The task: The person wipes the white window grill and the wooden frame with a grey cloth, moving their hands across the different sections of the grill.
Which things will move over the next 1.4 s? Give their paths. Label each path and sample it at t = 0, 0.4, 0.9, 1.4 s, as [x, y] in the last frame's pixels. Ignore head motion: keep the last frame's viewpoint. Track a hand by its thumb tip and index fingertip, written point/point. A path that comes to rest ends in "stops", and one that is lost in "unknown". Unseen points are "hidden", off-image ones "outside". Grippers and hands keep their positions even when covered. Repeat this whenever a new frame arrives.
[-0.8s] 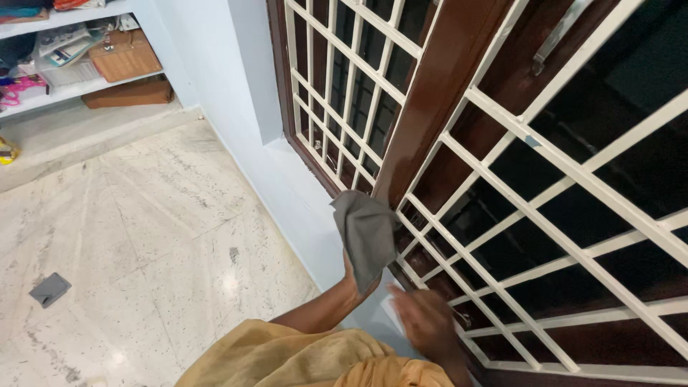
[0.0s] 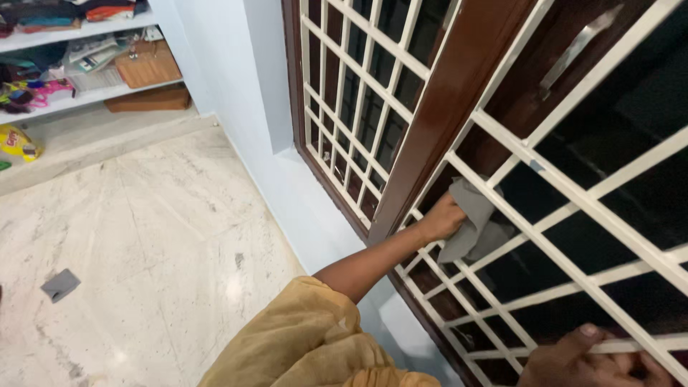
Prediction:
grey cleaning cloth: [473, 220] [427, 231] [409, 156] [403, 193]
left hand: [476, 206]/[483, 196] [423, 240]/[429, 226] [434, 171]/[423, 147] [417, 208]/[406, 179]
right hand: [597, 326]/[613, 332] [582, 336]/[630, 346] [560, 343]/[561, 341] [579, 321]/[631, 340]

